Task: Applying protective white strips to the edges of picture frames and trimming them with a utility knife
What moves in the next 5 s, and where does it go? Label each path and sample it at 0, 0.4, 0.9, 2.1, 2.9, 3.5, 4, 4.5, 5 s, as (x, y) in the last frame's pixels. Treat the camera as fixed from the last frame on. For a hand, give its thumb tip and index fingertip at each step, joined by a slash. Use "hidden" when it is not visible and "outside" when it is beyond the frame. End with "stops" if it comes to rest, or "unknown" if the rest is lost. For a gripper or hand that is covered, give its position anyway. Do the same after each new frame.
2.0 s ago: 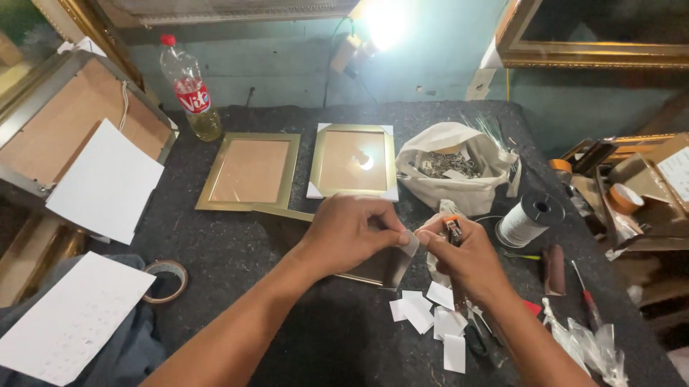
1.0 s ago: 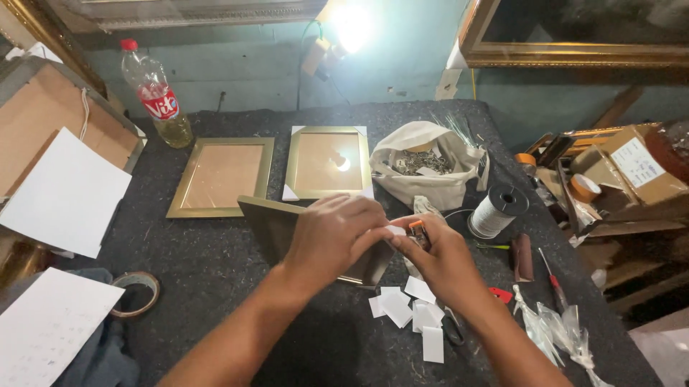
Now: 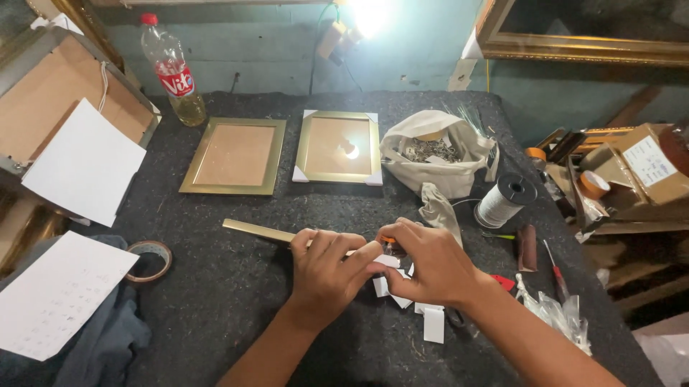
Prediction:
gold picture frame: (309, 243) (308, 247) (323, 226) (296, 230) (294, 223) (291, 224) (291, 223) (289, 231) (289, 250)
orange and metal stapler: (390, 246) (385, 255) (428, 231) (435, 262) (396, 262) (385, 255) (397, 252) (396, 245) (415, 283)
white paper corner piece: (388, 261) (383, 267) (401, 224) (362, 262) (362, 257) (360, 257) (360, 257) (361, 260) hidden
white paper corner piece: hidden hidden hidden (421, 276) (387, 210) (378, 209) (377, 207) (373, 218) (378, 252)
left hand: (387, 262)/(377, 250) (390, 268)/(373, 256) (316, 211)/(246, 188) (360, 228)/(350, 211) (375, 223)/(372, 200) (373, 206)/(372, 198) (372, 206)/(368, 196) (374, 219)/(373, 206) (378, 256)/(377, 247)
right hand: (381, 268)/(381, 241) (382, 273)/(383, 248) (399, 230)/(403, 222) (429, 268)/(426, 260) (395, 222)/(403, 228) (381, 218)/(387, 227) (384, 236)/(390, 226) (381, 230)/(382, 218) (401, 246)/(392, 244)

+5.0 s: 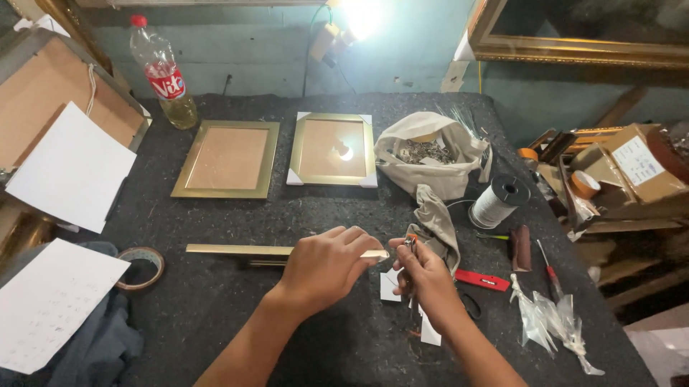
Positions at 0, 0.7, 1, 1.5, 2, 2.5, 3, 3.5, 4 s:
gold picture frame: (286, 255) (283, 297) (283, 302) (275, 297) (281, 258) (287, 242) (294, 233) (291, 236) (278, 275)
orange and metal stapler: (412, 285) (385, 293) (384, 299) (395, 294) (409, 274) (408, 254) (392, 241) (412, 266) (381, 270)
white paper corner piece: (376, 255) (374, 318) (375, 322) (367, 316) (370, 262) (370, 237) (378, 229) (372, 238) (364, 296)
left hand: (376, 259)/(374, 250) (364, 312)/(373, 307) (366, 315)/(372, 308) (360, 312)/(365, 308) (362, 264)/(355, 263) (364, 232)/(360, 229) (369, 232)/(370, 213) (371, 236)/(369, 224) (364, 302)/(359, 285)
right hand: (399, 248)/(389, 246) (386, 322)/(377, 285) (388, 322)/(377, 289) (388, 310)/(376, 292) (390, 253)/(381, 243) (377, 229)/(376, 232) (375, 237)/(373, 219) (394, 250)/(383, 223) (381, 293)/(377, 270)

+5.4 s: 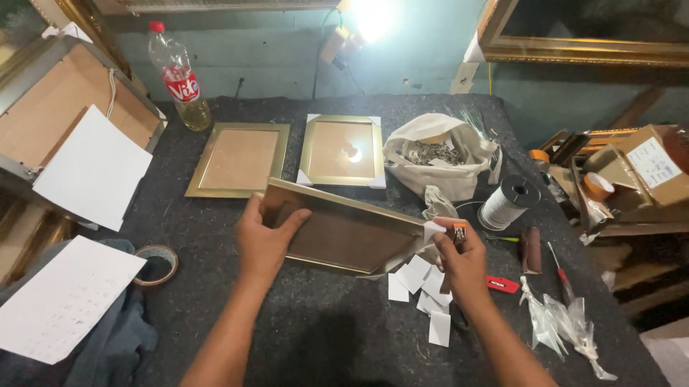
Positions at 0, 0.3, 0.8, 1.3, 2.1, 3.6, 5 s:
gold picture frame: (344, 230) (330, 200) (315, 213) (310, 209) (313, 205) (308, 275) (308, 219)
orange and metal stapler: (455, 247) (420, 259) (430, 238) (389, 239) (388, 223) (394, 272) (424, 220)
white paper corner piece: (433, 230) (400, 238) (367, 247) hidden hidden hidden hidden
white paper corner piece: hidden (412, 273) (401, 239) (383, 191) (382, 179) (386, 293) (380, 215)
left hand: (312, 215)/(284, 197) (361, 182)/(335, 174) (362, 207)/(354, 185) (380, 207)/(380, 186) (383, 185)/(373, 173) (386, 293)/(384, 284) (377, 222)/(372, 220)
right hand: (435, 239)/(434, 224) (410, 275)/(415, 254) (415, 242)/(421, 242) (389, 201)/(395, 206) (377, 219)/(396, 184) (400, 299)/(384, 260) (398, 214)/(391, 205)

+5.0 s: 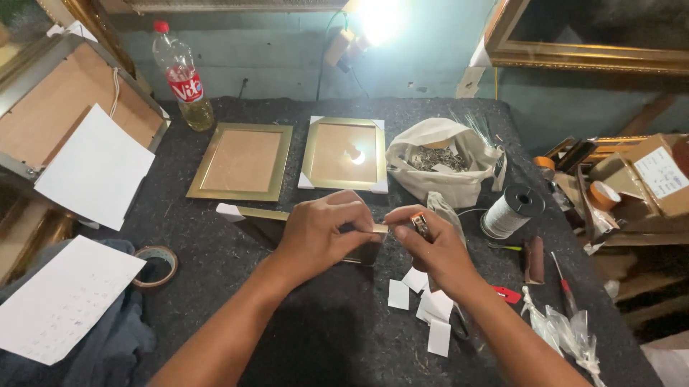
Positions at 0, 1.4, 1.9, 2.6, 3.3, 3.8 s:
gold picture frame: (305, 233) (319, 226) (299, 248) (292, 281) (292, 256) (329, 193)
orange and metal stapler: (423, 234) (411, 222) (394, 252) (368, 297) (395, 263) (423, 311)
white paper corner piece: (379, 229) (390, 214) (377, 267) (370, 309) (362, 275) (417, 187)
left hand: (375, 238)/(370, 236) (386, 217)/(379, 211) (371, 263)/(368, 260) (362, 307)/(358, 303) (323, 274)/(319, 251) (278, 190)/(252, 192)
right hand: (397, 228)/(390, 217) (386, 225)/(390, 211) (409, 235)/(405, 253) (363, 314)/(360, 285) (368, 284)/(378, 249) (416, 258)/(417, 260)

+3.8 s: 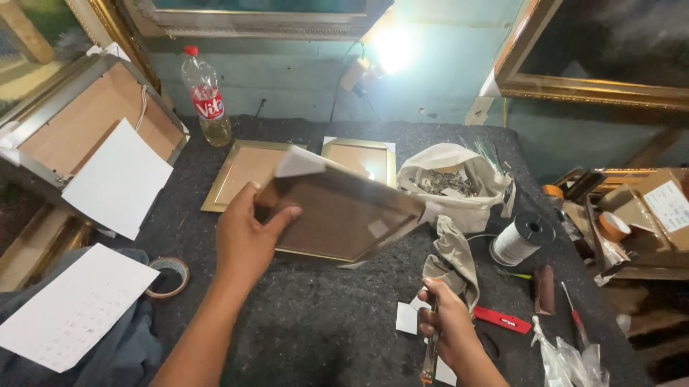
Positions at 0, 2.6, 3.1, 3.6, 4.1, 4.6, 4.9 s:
gold picture frame: (342, 213) (358, 173) stops
gold picture frame: (248, 175) (248, 175) (245, 168) (230, 192) (325, 262) (312, 277) (319, 265)
orange and metal stapler: (432, 335) hidden hidden (436, 306) (412, 285) (418, 310) (423, 307)
left hand: (297, 209)/(272, 209) (270, 213)/(260, 219) (243, 176)/(240, 198) (207, 229)/(206, 221) (262, 249)/(267, 235) (413, 265)/(390, 259) (396, 234)/(394, 240)

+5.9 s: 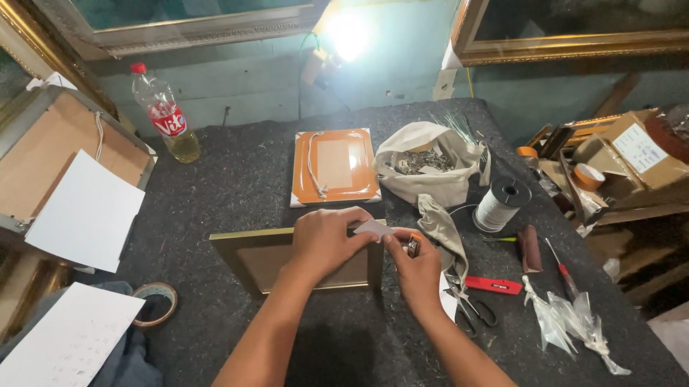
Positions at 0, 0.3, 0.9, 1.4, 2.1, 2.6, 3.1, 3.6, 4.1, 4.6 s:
gold picture frame: (298, 261) (299, 259) (292, 275) (297, 309) (297, 332) (297, 321) (313, 276) (322, 283) stops
orange and metal stapler: (410, 250) (405, 265) (406, 268) (403, 289) (398, 321) (418, 308) (412, 279) (406, 269) (377, 283) (394, 269)
white paper corner piece: (372, 230) (378, 226) (380, 258) (390, 305) (394, 350) (395, 331) (384, 238) (373, 206) stops
left hand: (374, 237)/(369, 223) (377, 229)/(368, 222) (384, 257)/(393, 250) (392, 314)/(393, 300) (388, 347)/(393, 336) (385, 333)/(393, 315) (385, 240)/(384, 232) (362, 225)/(347, 204) (382, 283)/(383, 291) (391, 272)/(399, 269)
right hand: (387, 235)/(392, 233) (388, 259)/(397, 236) (386, 262)/(385, 247) (422, 281)/(430, 298) (406, 345)/(392, 310) (410, 326)/(394, 294) (385, 281)/(390, 261) (397, 258)/(403, 254) (383, 261)/(386, 253) (405, 251)/(406, 245)

